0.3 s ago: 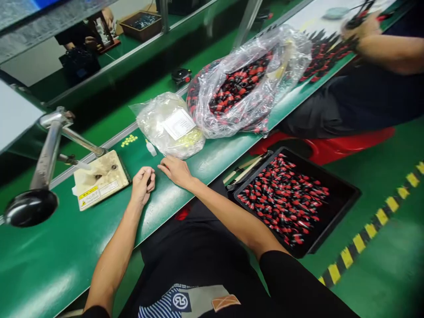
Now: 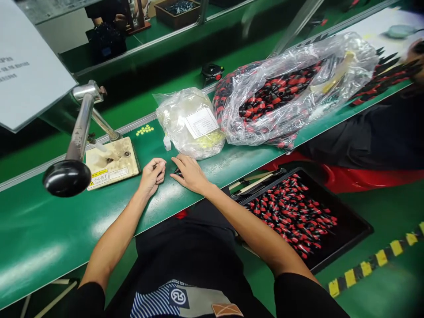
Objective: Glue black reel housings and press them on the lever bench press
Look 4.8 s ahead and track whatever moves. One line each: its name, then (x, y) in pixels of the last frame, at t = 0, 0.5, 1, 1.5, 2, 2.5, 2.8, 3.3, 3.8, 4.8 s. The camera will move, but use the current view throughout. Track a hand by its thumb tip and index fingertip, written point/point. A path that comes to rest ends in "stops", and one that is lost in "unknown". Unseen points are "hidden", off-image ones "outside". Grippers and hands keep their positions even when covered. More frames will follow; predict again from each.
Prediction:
bunch of small black caps: (156, 168) (156, 171) (155, 171) (158, 174) (158, 172) (159, 170) (154, 170) (158, 174) stops
red and black handle: (178, 172) (177, 172) (177, 168) (176, 173) (173, 176) (245, 189) (287, 224) hidden hidden hidden
red and black handle: hidden hidden hidden hidden hidden hidden hidden (229, 186) (190, 178) (174, 179)
left hand: (165, 162)/(164, 164) (160, 160)/(161, 160) (159, 160)/(161, 162) (168, 165)/(170, 167) (171, 168)/(171, 171) (159, 157)/(161, 166) (152, 151)/(155, 166) (164, 159)/(164, 167) (163, 161)/(166, 165) (166, 163)/(170, 167)
right hand: (170, 175)/(169, 159) (175, 174)/(173, 171) (172, 168)/(171, 166) (170, 173)/(170, 176) (170, 175)/(173, 184) (248, 178)/(236, 188) (304, 208)/(294, 218) (232, 179)/(229, 177) (185, 179)/(180, 172) (168, 178)/(172, 185)

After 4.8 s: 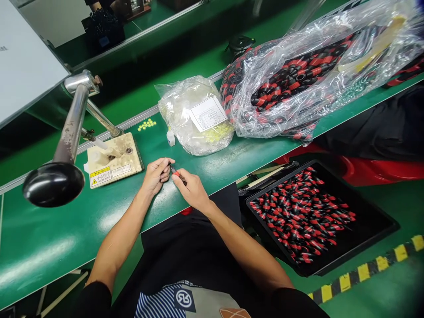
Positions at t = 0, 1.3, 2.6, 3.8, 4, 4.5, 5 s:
red and black handle: (179, 176) (309, 210) hidden hidden hidden hidden hidden
red and black handle: hidden hidden hidden hidden hidden (296, 73) (182, 162)
left hand: (170, 159)/(174, 163) (167, 155)/(169, 156) (177, 166)/(178, 170) (163, 154)/(160, 168) (163, 154)/(164, 162) (166, 157)/(167, 159) (165, 156)/(167, 159)
right hand: (173, 175)/(177, 183) (317, 196)/(306, 200) (174, 175)/(180, 183) (294, 108)/(283, 106) (251, 97)/(251, 89) (290, 54)/(294, 57) (175, 160)/(177, 165)

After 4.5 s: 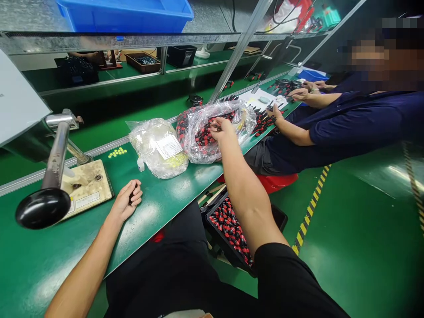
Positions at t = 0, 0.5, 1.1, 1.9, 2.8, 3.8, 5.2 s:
red and black handle: (215, 127) (152, 186) (142, 189) (147, 191) (208, 198) hidden hidden
left hand: (137, 182)/(138, 184) (136, 181)/(138, 184) (135, 179)/(137, 184) (142, 184)/(141, 186) (140, 186)/(139, 182) (141, 180)/(140, 185) (146, 189)/(148, 193)
right hand: (211, 117)/(213, 119) (145, 184)/(147, 188) (144, 195)/(136, 188) (142, 193)/(144, 194) (213, 186)/(200, 194) (147, 196)/(143, 189) (150, 196)/(147, 209)

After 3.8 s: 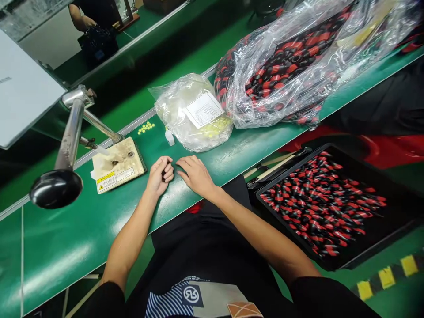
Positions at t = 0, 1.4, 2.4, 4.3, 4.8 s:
left hand: (170, 155)/(170, 161) (174, 165)/(179, 169) (182, 164)/(190, 173) (169, 159)/(173, 161) (168, 159)/(171, 164)
right hand: (179, 172)/(175, 165) (179, 173)/(178, 186) (185, 176)/(186, 188) unknown

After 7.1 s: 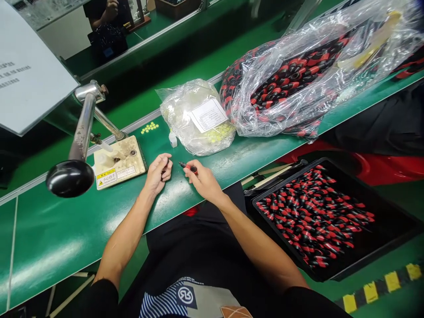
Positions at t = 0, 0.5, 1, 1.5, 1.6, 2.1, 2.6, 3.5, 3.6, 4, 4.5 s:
red and black handle: (187, 178) (189, 177) (190, 175) (192, 172) (190, 173) (208, 178) (333, 210) hidden hidden hidden hidden
red and black handle: (191, 168) (188, 171) (186, 172) (184, 176) (185, 178) (201, 177) (322, 207) hidden hidden hidden hidden
red and black handle: hidden hidden hidden (165, 164) (165, 164) hidden hidden (180, 162) (179, 166) (176, 170) (242, 165)
left hand: (170, 157)/(170, 158) (176, 162)/(175, 163) (176, 162)/(179, 163) (181, 169)/(184, 171) (180, 173)/(185, 173) (174, 161)/(179, 158) (174, 160)/(176, 159) (164, 156)/(166, 158) (166, 158)/(169, 158) (173, 162)/(176, 163) (168, 169)/(167, 161)
right hand: (184, 169)/(185, 170) (182, 171)/(180, 170) (181, 173)/(179, 172) (183, 171)/(180, 180) (182, 173)/(179, 184) (198, 173)/(191, 175) (339, 203)/(336, 201) (176, 165)/(176, 165) (176, 168)/(176, 167) (175, 169)/(175, 172) (245, 162)/(236, 168)

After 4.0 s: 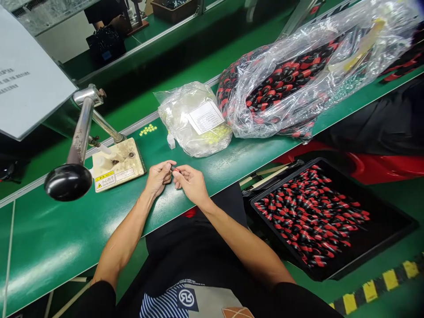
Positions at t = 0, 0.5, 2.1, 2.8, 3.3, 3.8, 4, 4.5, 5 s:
red and black handle: (175, 171) (239, 166) hidden hidden hidden hidden hidden hidden hidden
red and black handle: hidden hidden (285, 70) (176, 172) (174, 167) (169, 168) (170, 170) (177, 179) (176, 171)
red and black handle: hidden hidden (288, 78) (169, 181) (163, 173) (163, 173) (163, 173) (168, 170) (177, 161)
left hand: (172, 164)/(175, 165) (167, 171)/(165, 163) (160, 157)/(163, 158) (174, 165)/(174, 168) (160, 157)/(164, 155) (162, 158)/(167, 158) (161, 158)/(165, 157) (166, 164)/(169, 164) (166, 160)/(171, 159)
right hand: (173, 171)/(174, 174) (242, 164)/(233, 169) (287, 42)/(289, 52) (165, 174)/(171, 177) (170, 168)/(170, 172) (165, 171)/(165, 173) (165, 169)/(164, 172) (170, 166)/(169, 174) (174, 162)/(173, 165)

